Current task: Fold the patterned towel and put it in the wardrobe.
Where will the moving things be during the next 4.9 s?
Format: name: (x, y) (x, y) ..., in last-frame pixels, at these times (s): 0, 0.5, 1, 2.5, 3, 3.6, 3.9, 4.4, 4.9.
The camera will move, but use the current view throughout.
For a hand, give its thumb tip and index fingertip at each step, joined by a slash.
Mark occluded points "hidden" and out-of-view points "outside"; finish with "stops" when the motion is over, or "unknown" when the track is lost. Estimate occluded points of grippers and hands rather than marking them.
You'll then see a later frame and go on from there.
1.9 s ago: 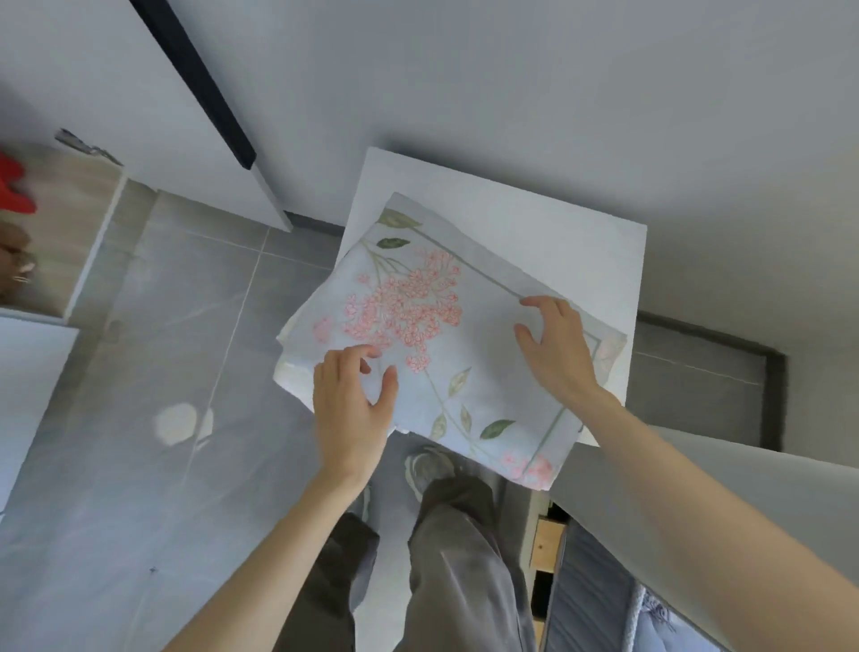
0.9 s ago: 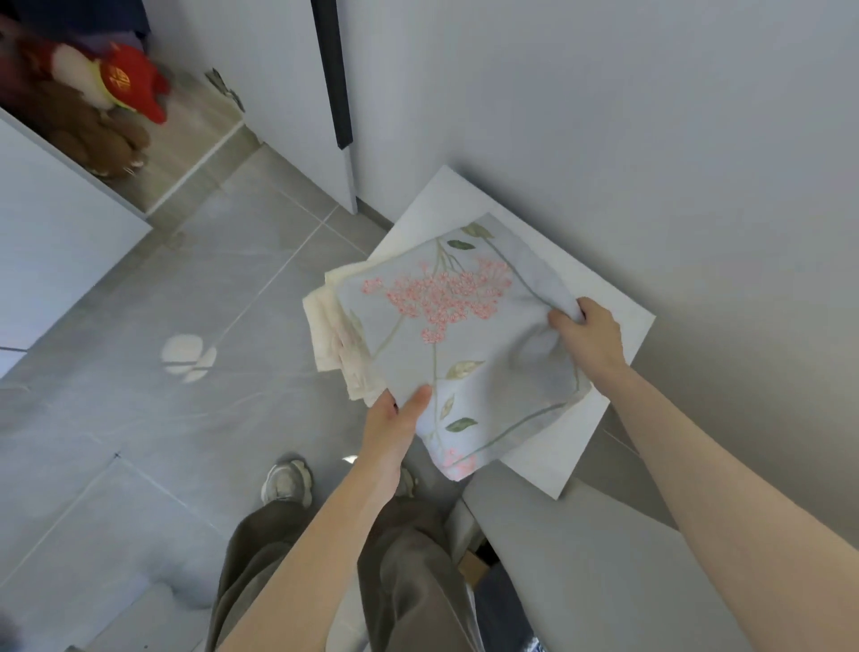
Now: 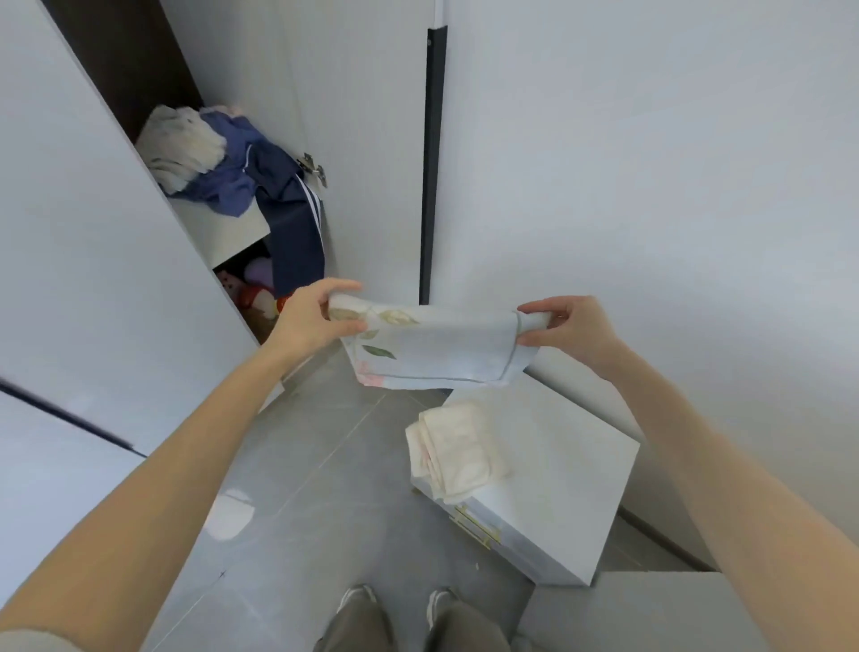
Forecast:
floral patterned towel: (440, 344) (305, 288) (164, 48) outside outside outside outside outside outside
left hand: (367, 328)/(359, 287) (196, 228)/(190, 240) outside outside outside outside outside outside outside
right hand: (520, 343)/(519, 316) (400, 226)/(409, 229) outside outside outside outside outside outside outside

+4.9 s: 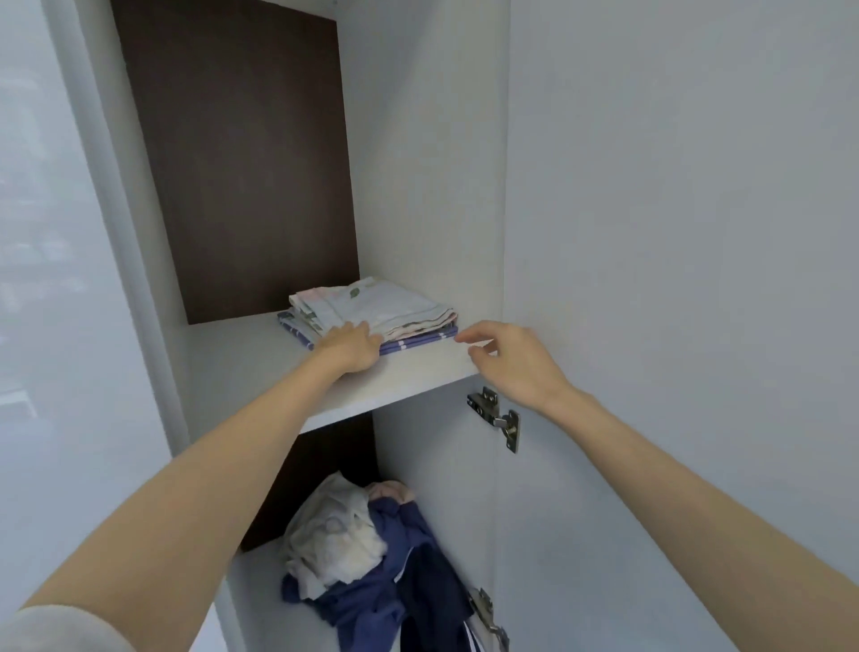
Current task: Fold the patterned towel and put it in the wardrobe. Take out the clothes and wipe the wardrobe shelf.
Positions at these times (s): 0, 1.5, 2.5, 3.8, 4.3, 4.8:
bundle of beige and blue clothes: (352, 554) (352, 554) (356, 540) (359, 517) (364, 513) (360, 525)
left hand: (377, 331)/(365, 325) (370, 609)/(344, 576) (350, 546)/(345, 533) (349, 465)/(333, 446) (355, 470)/(329, 456) (368, 475)/(328, 475)
right hand: (475, 347)/(452, 338) (419, 615)/(420, 570) (380, 550)/(385, 523) (368, 450)/(369, 439) (365, 434)/(358, 416) (366, 473)/(355, 453)

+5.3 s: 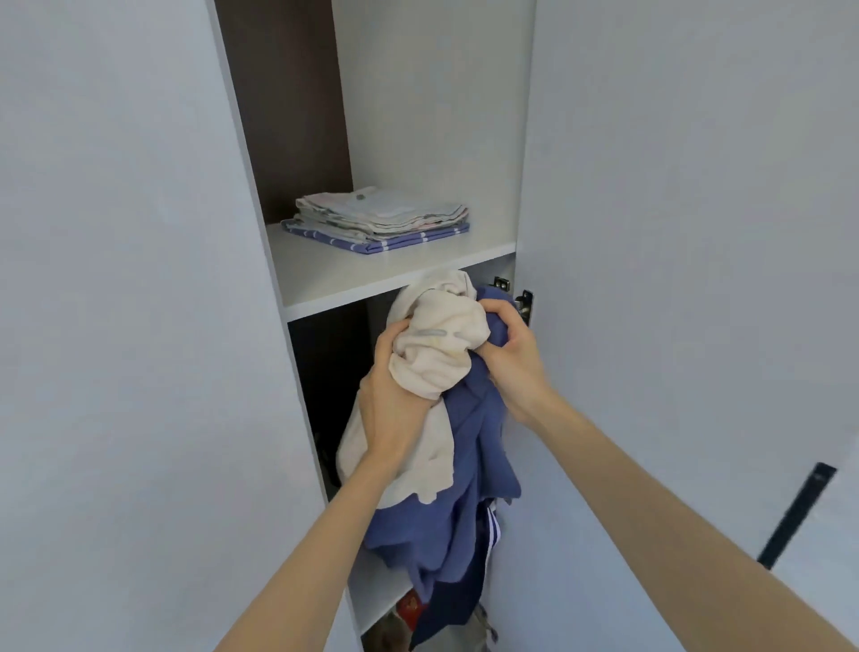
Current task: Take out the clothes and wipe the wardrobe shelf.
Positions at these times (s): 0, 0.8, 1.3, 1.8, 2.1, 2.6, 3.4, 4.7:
bundle of beige and blue clothes: (436, 410) outside outside outside stops
navy garment with white stripes: (463, 585) (463, 585) (463, 585) (463, 585) (463, 585) (463, 585) (463, 585) (427, 476)
left hand: (443, 365)/(414, 323) outside unknown
right hand: (463, 336)/(468, 313) outside unknown

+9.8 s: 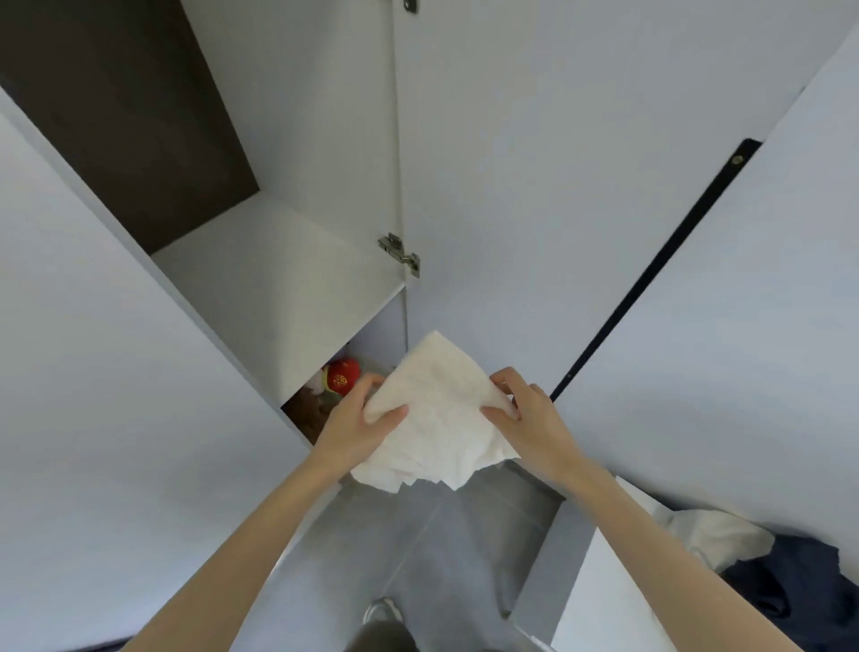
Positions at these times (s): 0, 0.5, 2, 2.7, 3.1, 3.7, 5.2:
cream wiping cloth: (434, 414) (327, 294) (263, 210) (239, 225) (244, 230) (322, 280) (232, 230)
left hand: (408, 403)/(393, 388) (308, 279)/(295, 280) (253, 279)/(250, 279) (252, 274)/(251, 274) (246, 278)/(249, 275) (241, 289)/(244, 272) (248, 295)/(238, 287)
right hand: (487, 401)/(484, 387) (374, 294)/(357, 251) (277, 197)/(245, 186) (252, 231)/(213, 217) (247, 242)/(232, 227) (318, 285)/(300, 274) (234, 224)/(215, 211)

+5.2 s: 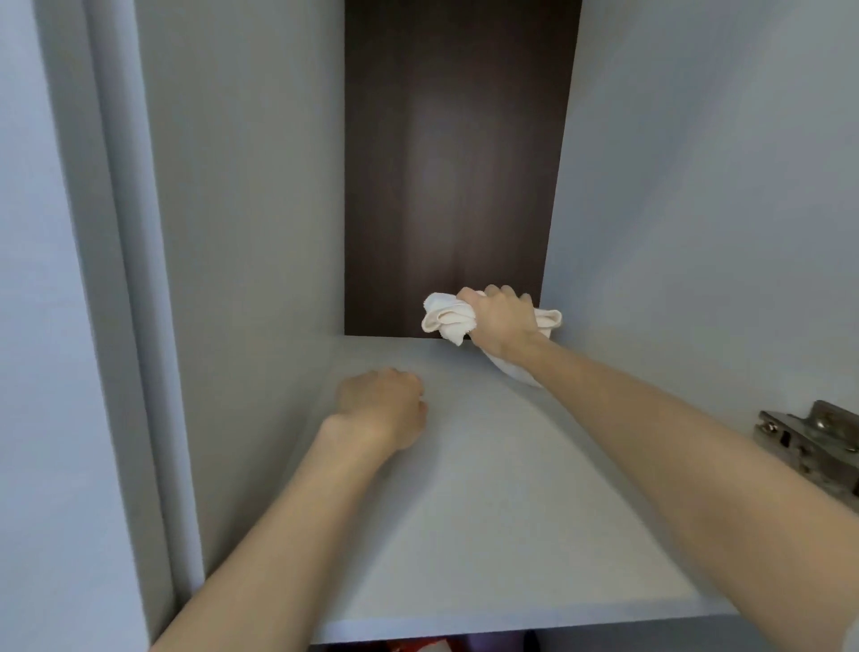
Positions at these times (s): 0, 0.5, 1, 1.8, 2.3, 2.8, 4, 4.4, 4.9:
cream wiping cloth: (470, 323) (435, 338) (438, 371) (498, 499) (485, 331) (379, 332) (389, 395) (381, 420) (395, 535)
left hand: (418, 388)/(418, 379) (393, 392)/(400, 390) (395, 404)/(401, 398) (374, 399)/(398, 392) (365, 409)/(379, 388) (353, 407)/(380, 384) (321, 533)/(326, 554) (342, 624)/(364, 580) outside/(76, 444)
right hand: (478, 324)/(467, 300) (428, 351)/(435, 343) (434, 386)/(445, 377) (511, 509)/(574, 505) (481, 310)/(481, 312) (357, 329)/(368, 326) (351, 409)/(352, 414) (334, 433)/(322, 419) (278, 597)/(241, 618)

